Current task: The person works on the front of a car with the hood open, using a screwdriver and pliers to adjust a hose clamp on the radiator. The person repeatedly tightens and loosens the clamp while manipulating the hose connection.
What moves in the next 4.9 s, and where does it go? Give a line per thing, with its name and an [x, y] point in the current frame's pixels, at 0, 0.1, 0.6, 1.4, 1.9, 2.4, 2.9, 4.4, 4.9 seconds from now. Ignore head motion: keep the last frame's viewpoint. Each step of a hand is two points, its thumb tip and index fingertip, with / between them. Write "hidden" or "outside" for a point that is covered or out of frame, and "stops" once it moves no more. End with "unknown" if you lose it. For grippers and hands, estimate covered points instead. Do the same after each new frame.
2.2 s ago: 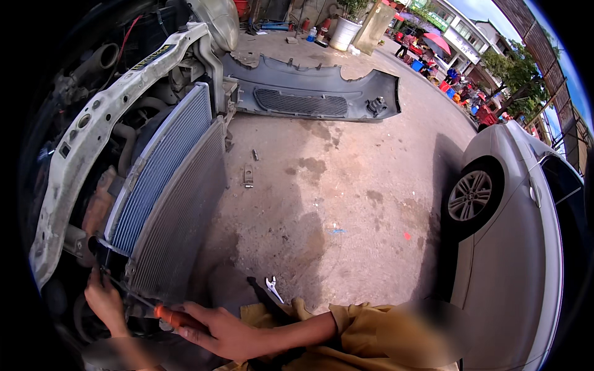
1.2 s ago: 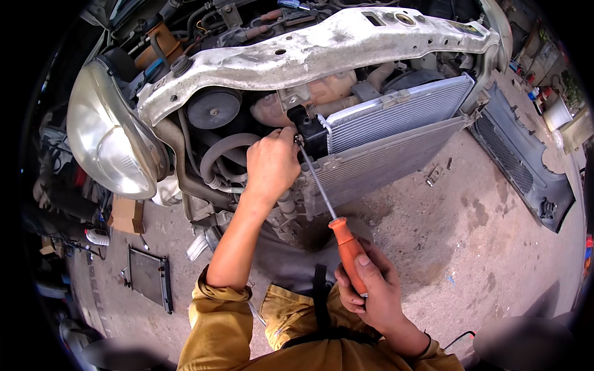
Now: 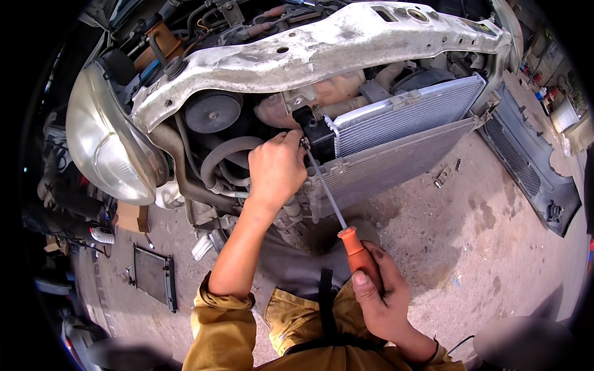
right hand: [354, 275]/[361, 242] [371, 267]/[353, 251] [348, 278]/[369, 242] [373, 265]/[362, 245] [368, 269]/[362, 246] [344, 280]/[366, 240] [384, 255]/[348, 246] [381, 262]/[354, 243] [355, 278]/[371, 233]

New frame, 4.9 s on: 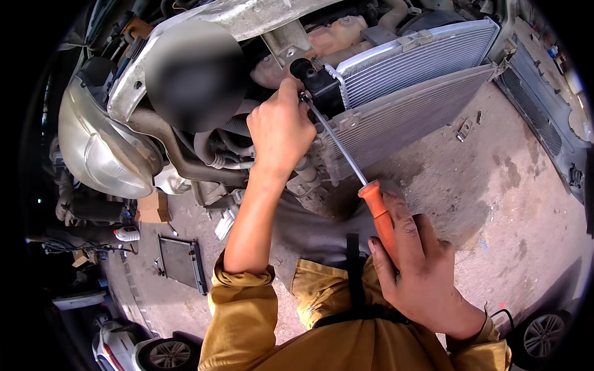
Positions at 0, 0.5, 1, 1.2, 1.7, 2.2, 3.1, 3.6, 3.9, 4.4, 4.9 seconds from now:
left hand: [302, 105]/[298, 89] [302, 103]/[299, 91] [302, 106]/[299, 91] [303, 105]/[302, 90] [304, 105]/[299, 90] [303, 104]/[300, 91] [302, 106]/[300, 91] [309, 109]/[298, 105] [308, 108]/[298, 106] [303, 107]/[298, 99] [304, 106]/[296, 101]
right hand: [380, 249]/[394, 197] [399, 243]/[378, 210] [381, 250]/[393, 198] [380, 247]/[388, 200] [384, 252]/[398, 198] [379, 253]/[392, 203] [398, 248]/[376, 205] [387, 258]/[395, 198] [385, 260]/[381, 192] [372, 273]/[392, 190] [364, 269]/[398, 188]

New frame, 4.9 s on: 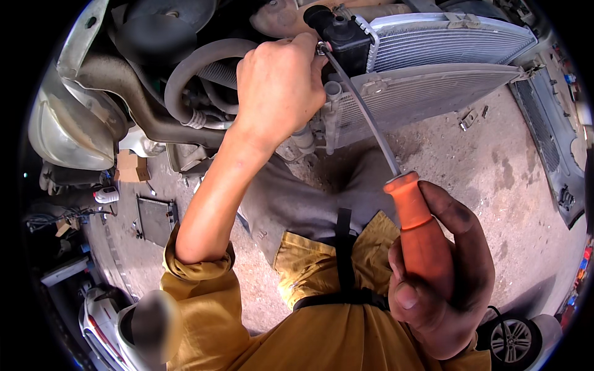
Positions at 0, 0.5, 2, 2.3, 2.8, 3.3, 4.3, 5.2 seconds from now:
orange-handled screwdriver: [400, 181] [405, 173] [416, 175] [416, 168] [448, 196] [442, 192] [428, 195] [423, 194]
small metal hose clamp: [321, 48] [306, 52] [332, 49] [331, 50] [331, 50] [328, 51] [326, 51] [322, 53]
left hand: [321, 58]/[311, 50] [297, 56]/[295, 39] [327, 60]/[320, 48] [328, 64]/[316, 57] [322, 64]/[313, 54] [322, 67]/[312, 52] [311, 68]/[303, 57] [308, 71]/[298, 60]
right hand: [405, 288]/[437, 180] [398, 245]/[428, 170] [426, 277]/[444, 190] [417, 282]/[442, 185] [431, 288]/[469, 216] [428, 278]/[465, 212] [421, 274]/[447, 212] [416, 273]/[442, 210]

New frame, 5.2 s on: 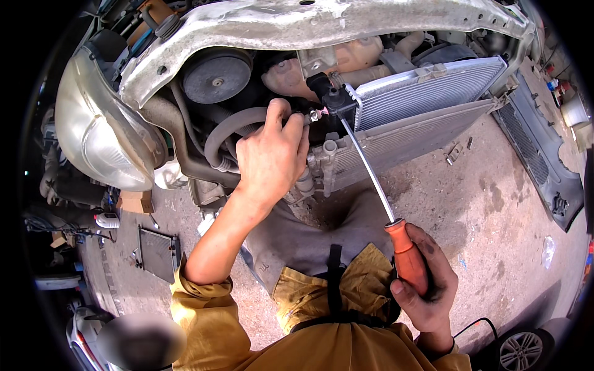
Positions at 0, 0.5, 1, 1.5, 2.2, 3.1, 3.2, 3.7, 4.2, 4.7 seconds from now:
orange-handled screwdriver: [394, 222] [384, 222] [381, 223] [382, 213] [382, 213] [388, 211] [391, 212] [389, 210] [390, 208] [399, 204]
small metal hose clamp: [316, 115] [316, 115] [314, 115] [310, 116] [319, 114] [318, 112] [317, 114] [322, 111] [325, 111] [328, 111]
left hand: [305, 130]/[297, 121] [304, 130]/[296, 121] [292, 140]/[301, 113] [292, 136]/[300, 112] [315, 129]/[307, 107] [317, 122]/[310, 109] [313, 123]/[308, 109] [317, 122]/[313, 109] [322, 121]/[317, 108] [325, 120]/[319, 110]
right hand: [394, 284]/[411, 233] [389, 283]/[404, 231] [383, 283]/[400, 229] [394, 269]/[400, 216] [392, 270]/[402, 216] [395, 269]/[408, 215] [401, 268]/[410, 213] [394, 269]/[408, 217] [409, 267]/[400, 216] [428, 252]/[403, 215]

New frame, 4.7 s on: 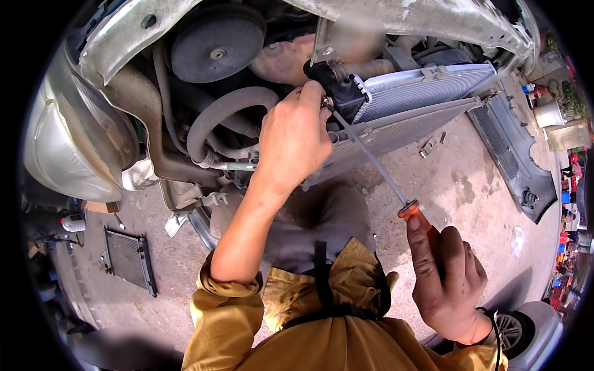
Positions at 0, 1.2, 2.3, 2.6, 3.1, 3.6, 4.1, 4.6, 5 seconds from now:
orange-handled screwdriver: [407, 206] [392, 218] [395, 212] [396, 208] [394, 210] [396, 215] [393, 216] [400, 207] [396, 217]
left hand: [322, 112]/[317, 101] [317, 111]/[318, 99] [318, 111]/[316, 98] [319, 113]/[311, 103] [321, 112]/[312, 113] [321, 109]/[312, 112] [321, 113]/[312, 113] [319, 111]/[313, 107] [319, 117]/[313, 115]
right hand: [434, 251]/[416, 219] [404, 291]/[411, 224] [397, 282]/[414, 214] [411, 270]/[426, 214] [411, 270]/[417, 209] [401, 286]/[407, 220] [417, 291]/[393, 230] [413, 263]/[430, 210] [399, 280]/[416, 219]

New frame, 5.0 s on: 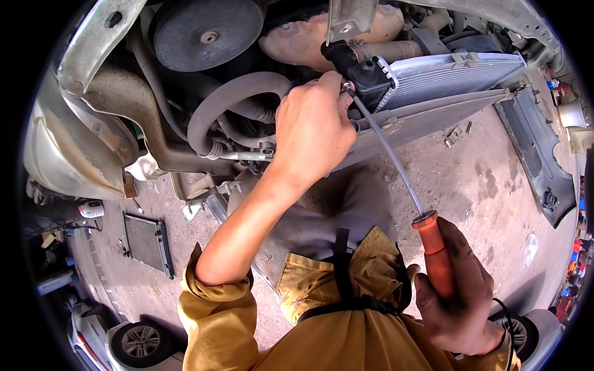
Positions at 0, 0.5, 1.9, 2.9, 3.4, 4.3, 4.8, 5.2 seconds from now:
left hand: [344, 100]/[337, 98] [343, 95]/[336, 96] [342, 95]/[335, 92] [341, 98]/[334, 95] [347, 99]/[340, 84] [339, 103]/[329, 82] stops
right hand: [419, 283]/[444, 220] [433, 286]/[423, 225] [424, 289]/[445, 223] [443, 304]/[426, 223] [425, 296]/[435, 235] [410, 296]/[425, 236] [411, 293]/[425, 233] [413, 291]/[428, 232]

